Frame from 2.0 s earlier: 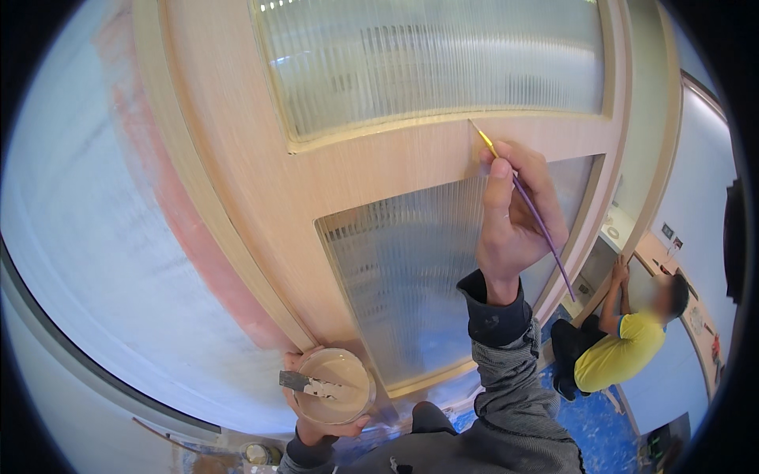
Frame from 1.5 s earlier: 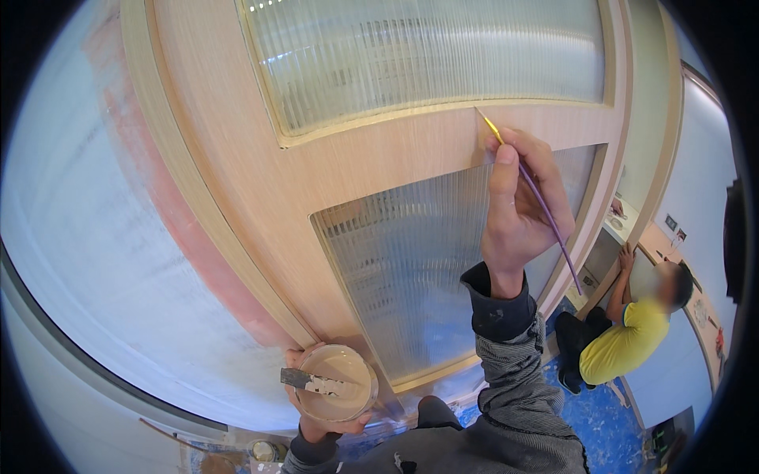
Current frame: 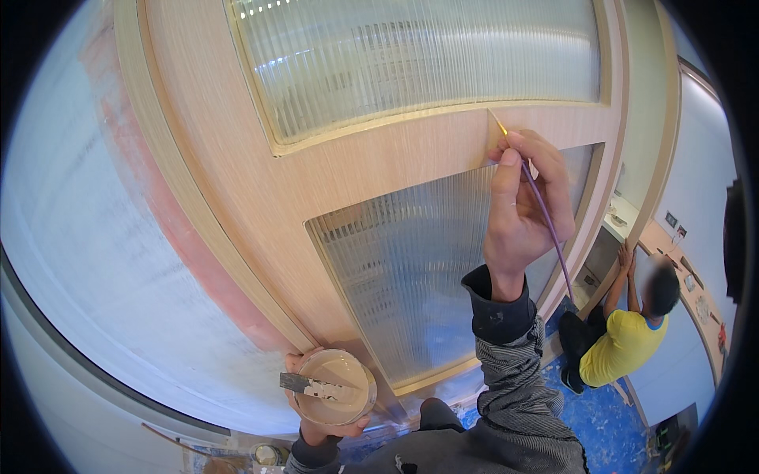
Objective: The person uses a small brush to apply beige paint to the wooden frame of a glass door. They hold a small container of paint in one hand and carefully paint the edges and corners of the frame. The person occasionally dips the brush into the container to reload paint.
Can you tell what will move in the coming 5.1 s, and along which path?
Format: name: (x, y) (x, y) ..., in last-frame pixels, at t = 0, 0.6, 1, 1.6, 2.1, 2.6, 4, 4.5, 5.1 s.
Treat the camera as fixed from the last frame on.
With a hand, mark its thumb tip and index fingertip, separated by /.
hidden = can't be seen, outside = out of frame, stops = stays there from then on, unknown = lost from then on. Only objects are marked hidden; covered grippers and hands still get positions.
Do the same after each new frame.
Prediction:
small purple-handled paintbrush: (537, 194) (532, 199) (528, 204) (519, 206) (510, 202) (524, 202) (541, 201) (547, 203) (559, 201)
right hand: (501, 157)/(511, 141) (498, 156)/(507, 139) (492, 155)/(500, 141) (480, 158)/(491, 142) (472, 157)/(480, 144) (486, 154)/(497, 140) (501, 151)/(515, 137) (510, 153)/(524, 137) (524, 147)/(535, 131)

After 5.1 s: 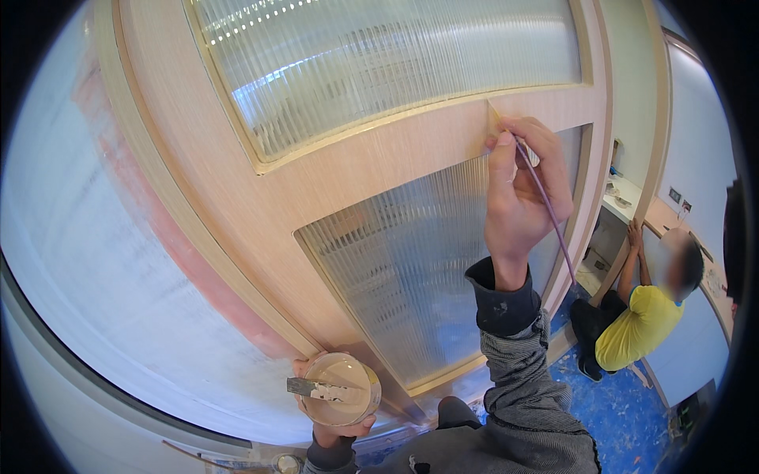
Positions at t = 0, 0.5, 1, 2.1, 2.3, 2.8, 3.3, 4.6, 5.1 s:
small purple-handled paintbrush: (541, 188) (555, 176) (560, 177) (522, 184) (523, 184) (505, 193) (493, 195) (489, 246) (482, 368)
right hand: (501, 140)/(509, 123) (514, 129)/(517, 116) (521, 127)/(519, 119) (474, 139)/(478, 132) (475, 140)/(479, 132) (452, 143)/(459, 138) (440, 147)/(449, 143) (455, 212)/(464, 196) (469, 354)/(469, 350)

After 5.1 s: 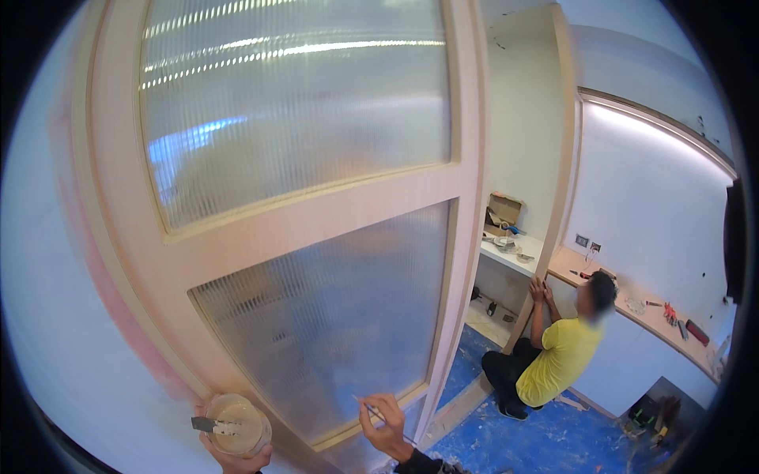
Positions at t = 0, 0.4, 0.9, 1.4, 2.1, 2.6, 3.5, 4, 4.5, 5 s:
small purple-handled paintbrush: (381, 417) (397, 432) (372, 433) hidden hidden hidden hidden hidden hidden hidden
tub of beige paint with a putty knife in it: (237, 427) (235, 424) (252, 447) (328, 450) (434, 459) outside (410, 436) (385, 473) outside (436, 471)
left hand: (285, 452)/(208, 405) (262, 434)/(231, 407) (247, 449)/(236, 426) (357, 443)/(312, 431) (470, 450)/(417, 458) outside outside outside outside outside
right hand: (365, 406)/(364, 402) (375, 425)/(376, 416) (353, 438)/(353, 430) (400, 425)/(397, 419) (455, 449)/(418, 440) outside/(404, 468) (418, 441)/(407, 425) outside/(374, 462) outside/(369, 468) outside/(425, 460)

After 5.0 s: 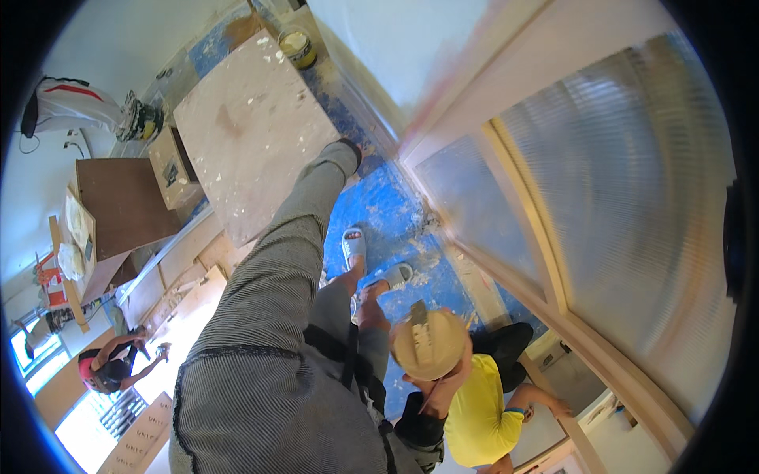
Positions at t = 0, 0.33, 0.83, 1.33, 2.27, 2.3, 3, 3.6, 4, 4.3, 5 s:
small purple-handled paintbrush: hidden hidden (481, 320) (457, 339) (396, 384) (394, 381) hidden hidden hidden (286, 250) (330, 220)
tub of beige paint with a putty knife in it: (428, 344) (442, 367) (420, 380) (249, 345) (284, 456) (283, 450) (124, 449) (36, 347) (252, 349) (183, 277) (238, 229)
large paint-spattered plywood box: (251, 130) (247, 140) (265, 147) (281, 142) (279, 147) (280, 146) (285, 147) (275, 151) (283, 149) (253, 159) (253, 159)
left hand: (341, 173)/(344, 161) (338, 187)/(335, 177) (379, 200)/(375, 193) (263, 236)/(242, 240) (281, 245)/(264, 242) (280, 246)/(263, 243) (263, 259)/(258, 251) (233, 238)/(236, 237) (283, 254)/(264, 247) (268, 271)/(238, 208) (293, 231)/(260, 207)
right hand: (404, 373)/(450, 316) (413, 382)/(456, 314) (417, 390)/(460, 298) (308, 367)/(367, 270) (344, 401)/(383, 347) (349, 399)/(384, 349) (220, 449)/(308, 289) (146, 354)/(219, 133) (252, 413)/(389, 262) (246, 287)/(289, 204) (305, 228)/(308, 188)

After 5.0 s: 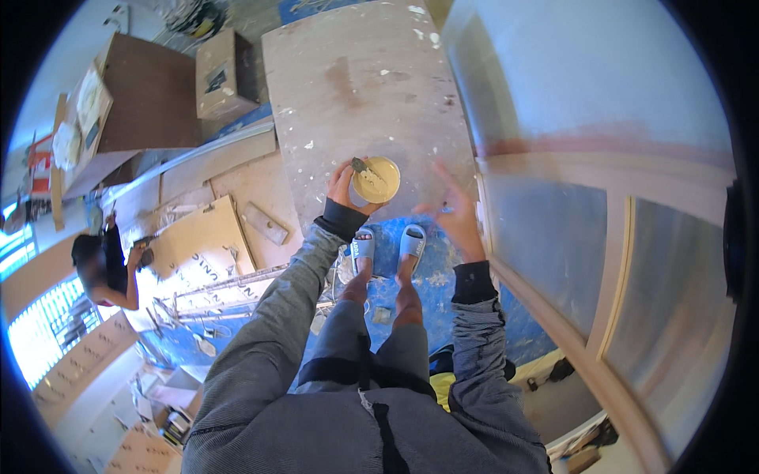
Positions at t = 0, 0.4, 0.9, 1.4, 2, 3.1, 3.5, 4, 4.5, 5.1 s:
small purple-handled paintbrush: (448, 210) (478, 186) (471, 183) (489, 191) (410, 181) outside hidden hidden hidden hidden
large paint-spattered plywood box: (365, 104) (364, 113) (361, 108) (365, 108) (331, 89) stops
left hand: (384, 200)/(361, 160) (368, 193)/(325, 165) (319, 226)/(297, 224) (338, 240)/(321, 242) (301, 307)/(300, 305) (263, 36)/(262, 27) outside unknown
right hand: (417, 206)/(436, 166) (466, 176)/(471, 174) (459, 175)/(467, 179) (476, 187)/(481, 190) (374, 209)/(401, 160) unknown

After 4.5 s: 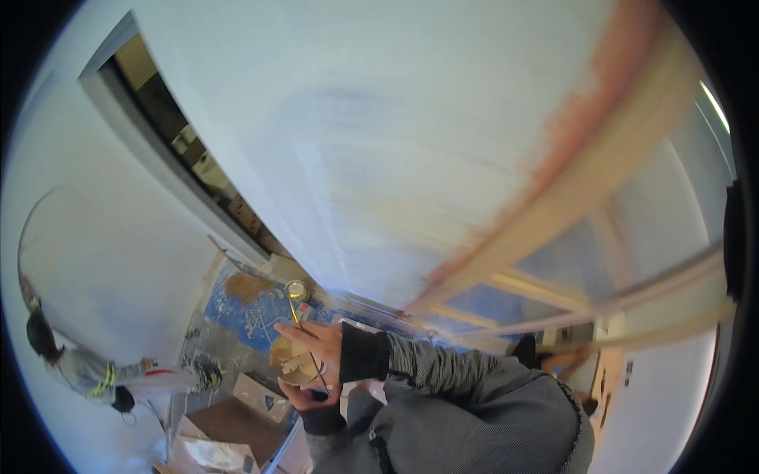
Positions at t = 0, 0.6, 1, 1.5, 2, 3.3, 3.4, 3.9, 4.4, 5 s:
small purple-handled paintbrush: (308, 346) (464, 354) (590, 335) (607, 320) (631, 331) (571, 284) (569, 287) (577, 286) (611, 263) hidden
tub of beige paint with a putty knife in it: (296, 359) (389, 320) (494, 313) (506, 300) (523, 305) (517, 288) (519, 291) (541, 296) (614, 257) (616, 228)
left hand: (331, 378)/(286, 357) (401, 336)/(379, 287) (467, 334)/(466, 264) (482, 319)/(482, 252) (491, 327)/(502, 258) (503, 339)/(512, 264) (504, 341)/(512, 264) (507, 339)/(513, 263) (545, 300)/(558, 219) (559, 267)/(555, 170)
right hand: (308, 387)/(282, 323) (395, 355)/(451, 280) (596, 343)/(596, 285) (607, 304)/(607, 279) (622, 306)/(625, 291) (533, 296)/(533, 286) (531, 296)/(532, 289) (542, 296)/(543, 292) (593, 259)/(596, 252) unknown

